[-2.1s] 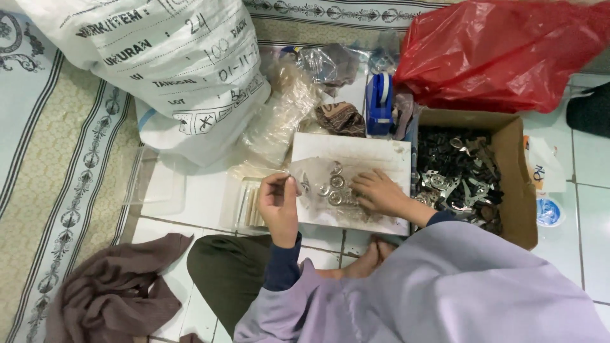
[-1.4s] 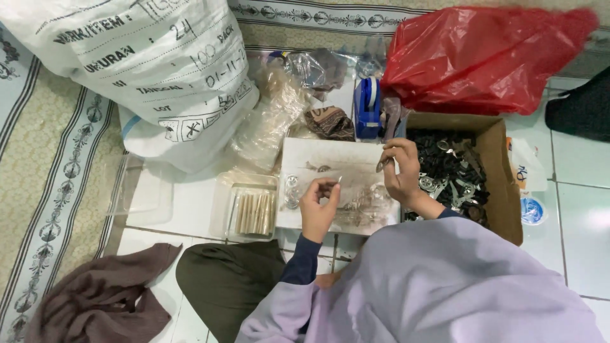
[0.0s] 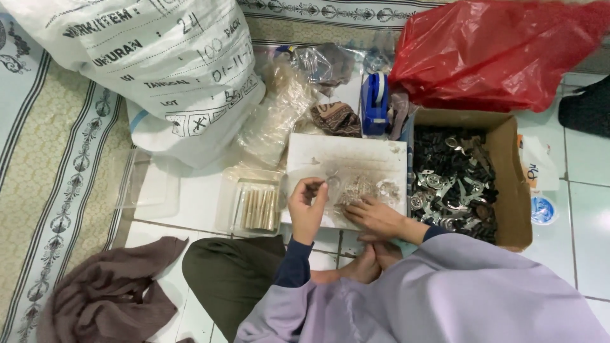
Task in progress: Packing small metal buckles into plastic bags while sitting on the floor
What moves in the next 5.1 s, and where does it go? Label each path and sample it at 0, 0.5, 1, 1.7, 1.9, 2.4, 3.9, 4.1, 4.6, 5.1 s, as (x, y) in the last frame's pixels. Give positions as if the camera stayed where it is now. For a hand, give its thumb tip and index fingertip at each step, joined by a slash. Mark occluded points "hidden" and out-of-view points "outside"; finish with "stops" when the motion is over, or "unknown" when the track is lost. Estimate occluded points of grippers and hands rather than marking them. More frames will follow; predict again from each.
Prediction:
clear plastic bag: (341, 189) (369, 182) (333, 190) (333, 181) (337, 179) (339, 187) (354, 191) (355, 189) (335, 189) (311, 181)
bunch of round metal buckles: (315, 188) (303, 194) (322, 194) (343, 194) (345, 196) hidden (296, 195) stops
left hand: (325, 184)/(323, 182) (354, 192)/(351, 190) (308, 191)/(307, 190) (310, 187)/(307, 186) (319, 186)/(318, 186) (321, 190)/(320, 190) (340, 189)/(338, 187) (339, 188)/(337, 186) (318, 191)/(317, 189) (289, 184)/(286, 184)
right hand: (358, 240)/(344, 215) (399, 159)/(394, 157) (359, 182)/(354, 165) (351, 220)/(344, 201) (355, 226)/(347, 204) (366, 233)/(356, 225) (357, 231)/(353, 227) (378, 187)/(374, 185) (351, 190)/(343, 170) (336, 209)/(332, 183)

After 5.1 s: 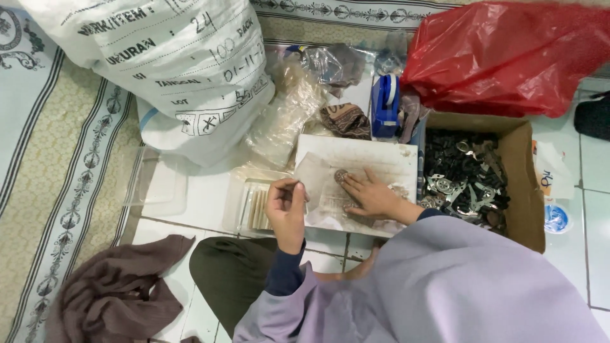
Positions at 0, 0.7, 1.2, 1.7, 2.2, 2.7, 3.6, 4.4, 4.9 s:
clear plastic bag: (322, 181) (368, 191) (348, 195) (358, 216) (351, 167) (362, 168) (361, 183) (363, 190) (362, 189)
bunch of round metal buckles: (308, 195) (308, 195) (328, 203) (344, 209) (358, 214) (360, 207) stops
left hand: (300, 184)/(297, 184) (357, 182)/(354, 180) (329, 187)/(329, 185) (346, 208)/(346, 203) (357, 200)/(357, 192) (352, 196)/(347, 200) (349, 159)/(354, 151) (357, 169)/(340, 144) (352, 163)/(352, 155)
right hand: (344, 210)/(341, 183) (381, 197)/(380, 192) (368, 187)/(364, 163) (349, 216)/(346, 214) (360, 185)/(357, 190) (364, 200)/(363, 196) (385, 161)/(386, 152) (384, 169)/(384, 162) (385, 170)/(387, 161)

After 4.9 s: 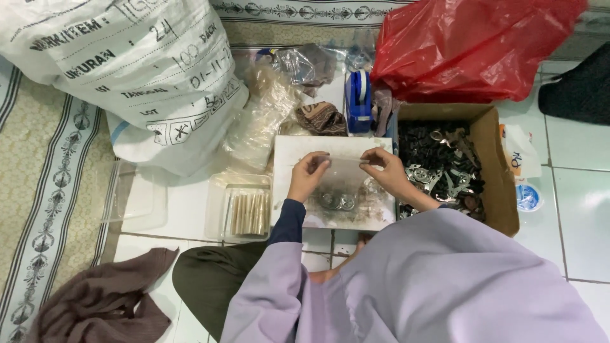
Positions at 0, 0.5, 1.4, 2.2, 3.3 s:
left hand: (329, 162)/(328, 154) (319, 165)/(327, 166) (322, 168)/(325, 164) (325, 171)/(326, 166) (321, 173)/(325, 171)
right hand: (360, 165)/(362, 156) (366, 166)/(358, 166) (365, 168)/(359, 164) (364, 172)/(358, 167) (364, 181)/(358, 177)

